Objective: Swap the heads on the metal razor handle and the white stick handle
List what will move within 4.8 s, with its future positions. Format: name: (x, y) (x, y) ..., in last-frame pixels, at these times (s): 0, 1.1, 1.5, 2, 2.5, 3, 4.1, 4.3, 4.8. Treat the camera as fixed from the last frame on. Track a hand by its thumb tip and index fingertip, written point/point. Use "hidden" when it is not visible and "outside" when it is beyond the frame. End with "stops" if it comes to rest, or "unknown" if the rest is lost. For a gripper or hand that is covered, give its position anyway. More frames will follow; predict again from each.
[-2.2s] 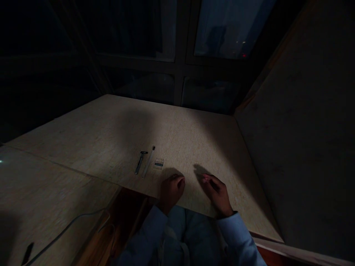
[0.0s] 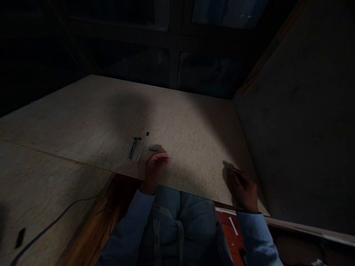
metal razor handle: (133, 149) (133, 149) hidden hidden hidden hidden (162, 158) (180, 158) (193, 161)
black razor head cartridge: (138, 138) (138, 138) (138, 138) hidden hidden hidden (162, 143) (179, 143) (195, 149)
left hand: (170, 159)/(166, 156) (143, 155)/(141, 148) (138, 149)/(135, 142) (142, 144)/(146, 137) (142, 147)/(144, 143) (140, 142)/(137, 141) (161, 154)/(164, 152) (178, 152)/(182, 153) (192, 152)/(196, 158)

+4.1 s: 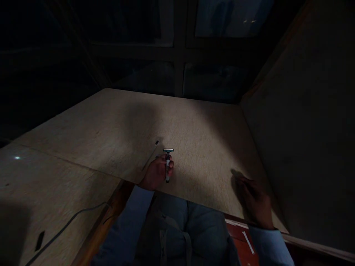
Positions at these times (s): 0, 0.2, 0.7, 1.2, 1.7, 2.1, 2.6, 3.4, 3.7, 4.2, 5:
metal razor handle: (168, 167) (184, 167) (197, 171) (200, 175) (201, 177) (201, 178) (199, 178) (200, 179) (200, 179) (201, 179) (199, 174)
black razor head cartridge: (168, 151) (184, 151) (201, 157) (208, 165) (210, 169) (211, 171) (210, 171) (211, 171) (211, 171) (211, 171) (236, 171)
left hand: (167, 162)/(170, 160) (184, 160)/(188, 161) (198, 160)/(202, 166) (203, 167)/(205, 173) (205, 170)/(206, 176) (206, 172)/(206, 178) (206, 170)/(206, 179) (206, 171)/(206, 179) (206, 172)/(207, 179) (206, 173)/(206, 179) (203, 165)/(205, 169)
right hand: (240, 184)/(238, 180) (240, 182)/(237, 179) (239, 180)/(237, 178) (212, 171)/(210, 162) (211, 174)/(208, 165) (212, 177)/(209, 165) (212, 177)/(208, 165) (214, 178)/(209, 166) (214, 178)/(210, 166) (214, 178)/(211, 166) (230, 176)/(235, 167)

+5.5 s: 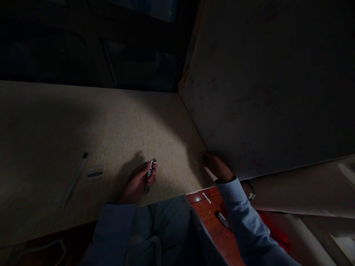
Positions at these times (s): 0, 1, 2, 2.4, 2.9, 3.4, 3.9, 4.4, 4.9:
metal razor handle: (149, 175) (150, 174) (162, 174) (188, 157) (192, 164) (189, 163) stops
black razor head cartridge: (191, 156) (204, 156) (204, 156) (204, 156) (204, 156) hidden hidden hidden (172, 163)
left hand: (152, 164)/(156, 167) (152, 165)/(156, 165) (164, 165)/(163, 165) (190, 148)/(188, 151) (192, 154)/(191, 158) (186, 155)/(185, 161) (177, 162)/(179, 164) (165, 169)/(166, 171) (146, 178)/(148, 176)
right hand: (205, 162)/(199, 155) (188, 170)/(183, 167) (187, 166)/(183, 165) (200, 161)/(197, 160) (204, 160)/(201, 159) (203, 160)/(201, 152) (206, 157)/(202, 159) unknown

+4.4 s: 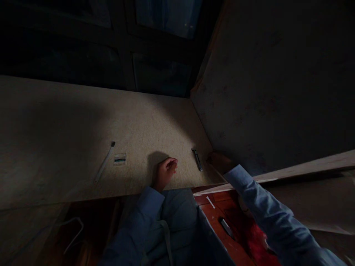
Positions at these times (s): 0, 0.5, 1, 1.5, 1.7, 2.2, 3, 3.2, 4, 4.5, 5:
black razor head cartridge: hidden (184, 156) (144, 161) (140, 163) (140, 164) (138, 163) hidden hidden (133, 160) (137, 161) (139, 164)
white toothbrush with dark bristles: (105, 162) (105, 162) (105, 162) (105, 162) (105, 162) (105, 162) (98, 170) (94, 167) (148, 168) (143, 178) (152, 175)
left hand: (178, 161)/(178, 163) (162, 165)/(163, 165) (138, 162)/(146, 156) (136, 165)/(143, 160) (137, 166)/(146, 162) (136, 164)/(142, 161) (137, 166)/(142, 164) (137, 166)/(140, 165) (131, 160)/(137, 159) (133, 161)/(141, 160) (136, 163)/(142, 164)

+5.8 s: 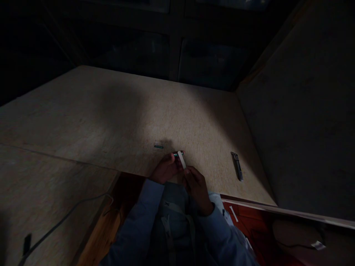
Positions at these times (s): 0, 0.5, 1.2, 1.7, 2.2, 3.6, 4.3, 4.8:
black razor head cartridge: (177, 154) (178, 154) (181, 155) (180, 155) (182, 155) (178, 157) (186, 159) (188, 161)
white toothbrush with dark bristles: (186, 170) (189, 168) (184, 172) (191, 169) (183, 171) (187, 172) (197, 165) (199, 164)
left hand: (176, 154)/(182, 154) (175, 155)/(181, 155) (178, 155)/(184, 154) (177, 156)/(182, 157) (178, 156)/(185, 155) (176, 157)/(183, 156) (189, 165)/(186, 156) (192, 169)/(187, 157)
right hand: (186, 169)/(182, 175) (188, 167)/(184, 174) (185, 170)/(182, 177) (190, 167)/(188, 175) (183, 170)/(180, 178) (187, 169)/(182, 177) (194, 165)/(189, 164) (193, 163)/(192, 171)

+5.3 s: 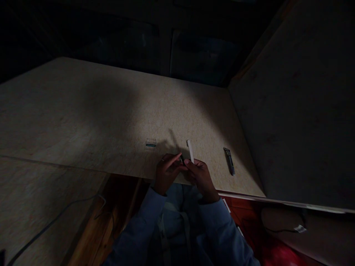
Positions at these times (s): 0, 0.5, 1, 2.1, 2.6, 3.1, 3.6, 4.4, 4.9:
black razor head cartridge: (183, 159) (180, 156) (179, 152) (178, 155) (177, 150) (174, 148) (172, 149) (176, 150) (176, 150)
white toothbrush with dark bristles: (192, 160) (190, 155) (187, 151) (191, 152) (195, 146) (187, 164) (190, 160) (186, 162) (187, 163)
left hand: (185, 168)/(180, 154) (171, 146)/(180, 161) (176, 147)/(185, 162) (176, 150)/(183, 162) (173, 147)/(182, 153) (169, 146)/(179, 146) (170, 147)/(178, 149) stops
right hand: (186, 160)/(186, 169) (183, 156)/(181, 162) (180, 153)/(184, 160) (181, 156)/(180, 158) (190, 146)/(185, 151) (183, 155)/(180, 167) (185, 152)/(184, 164) (183, 157)/(183, 169) (183, 158)/(183, 171)

